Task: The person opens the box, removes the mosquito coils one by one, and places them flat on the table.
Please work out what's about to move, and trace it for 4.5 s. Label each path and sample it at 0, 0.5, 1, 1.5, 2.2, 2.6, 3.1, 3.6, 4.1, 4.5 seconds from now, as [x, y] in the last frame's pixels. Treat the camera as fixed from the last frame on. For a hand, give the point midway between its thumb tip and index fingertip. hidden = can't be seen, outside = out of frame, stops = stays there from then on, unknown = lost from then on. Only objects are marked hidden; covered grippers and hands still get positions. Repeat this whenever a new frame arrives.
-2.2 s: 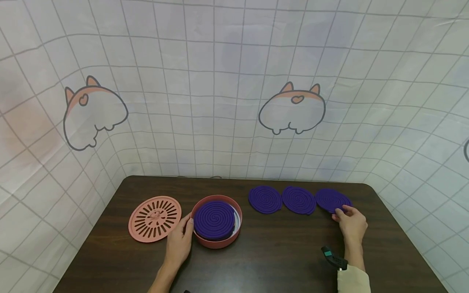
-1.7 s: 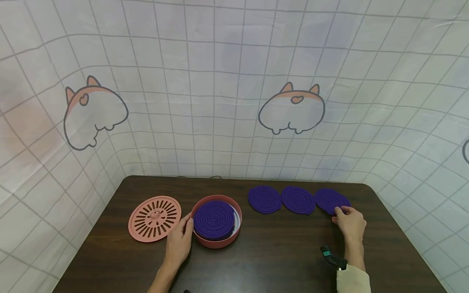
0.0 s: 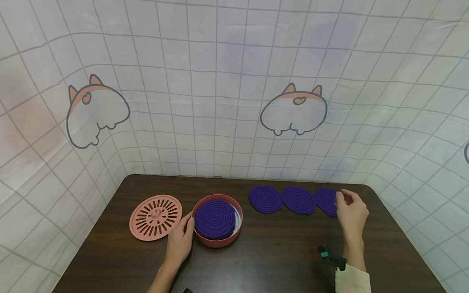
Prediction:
right hand: [335, 189] [331, 187] [326, 185] [320, 183] [313, 181] [303, 180] [285, 179] [273, 180] [257, 184] [248, 187]

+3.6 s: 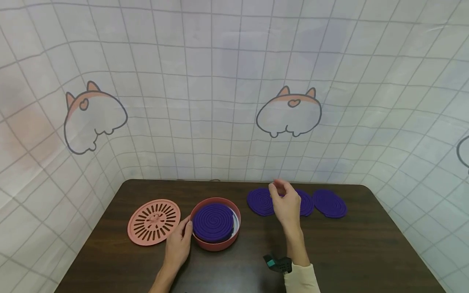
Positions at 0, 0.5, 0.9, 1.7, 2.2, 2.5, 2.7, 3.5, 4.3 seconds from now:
right hand: [270, 181] [254, 186] [245, 189] [233, 198] [228, 204] [227, 205] [226, 207] [223, 209] [222, 209]

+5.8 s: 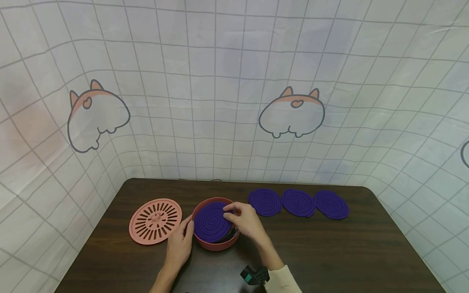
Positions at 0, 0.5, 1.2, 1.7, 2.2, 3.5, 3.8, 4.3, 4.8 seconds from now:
purple mosquito coil: [213, 221] [213, 222] [212, 221] [212, 220] [213, 219] [215, 215] [218, 214] [222, 214] [229, 212]
right hand: [224, 211] [222, 212] [221, 212] [221, 212] [222, 211] [226, 207] [227, 207] [231, 206] [239, 204]

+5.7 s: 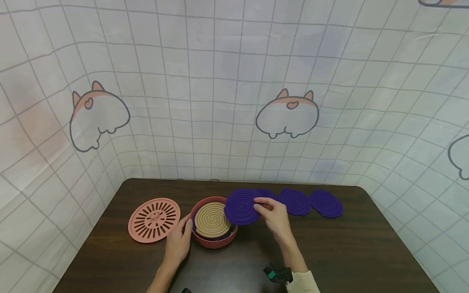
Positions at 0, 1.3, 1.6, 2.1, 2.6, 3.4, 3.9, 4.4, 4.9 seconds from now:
purple mosquito coil: [244, 207] [262, 215] [262, 219] [262, 226] [265, 227] [268, 231] stops
right hand: [253, 201] [270, 209] [271, 213] [271, 219] [273, 221] [278, 226] stops

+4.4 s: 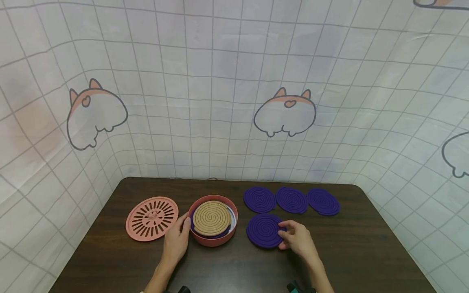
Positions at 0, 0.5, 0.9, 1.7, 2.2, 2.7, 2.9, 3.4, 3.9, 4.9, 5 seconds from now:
right hand: [276, 226] [274, 226] [275, 225] [278, 227] [277, 225] [275, 219] [274, 216] [267, 208] [258, 205] [236, 206] [235, 206]

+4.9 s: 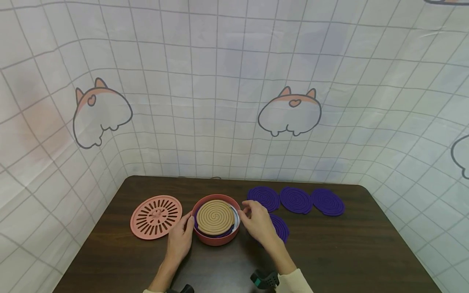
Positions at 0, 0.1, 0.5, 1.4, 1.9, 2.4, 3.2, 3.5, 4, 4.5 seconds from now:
right hand: [240, 205] [238, 206] [234, 208] [229, 210] [227, 215] [224, 212] [223, 208] [223, 209] [221, 211] [219, 212]

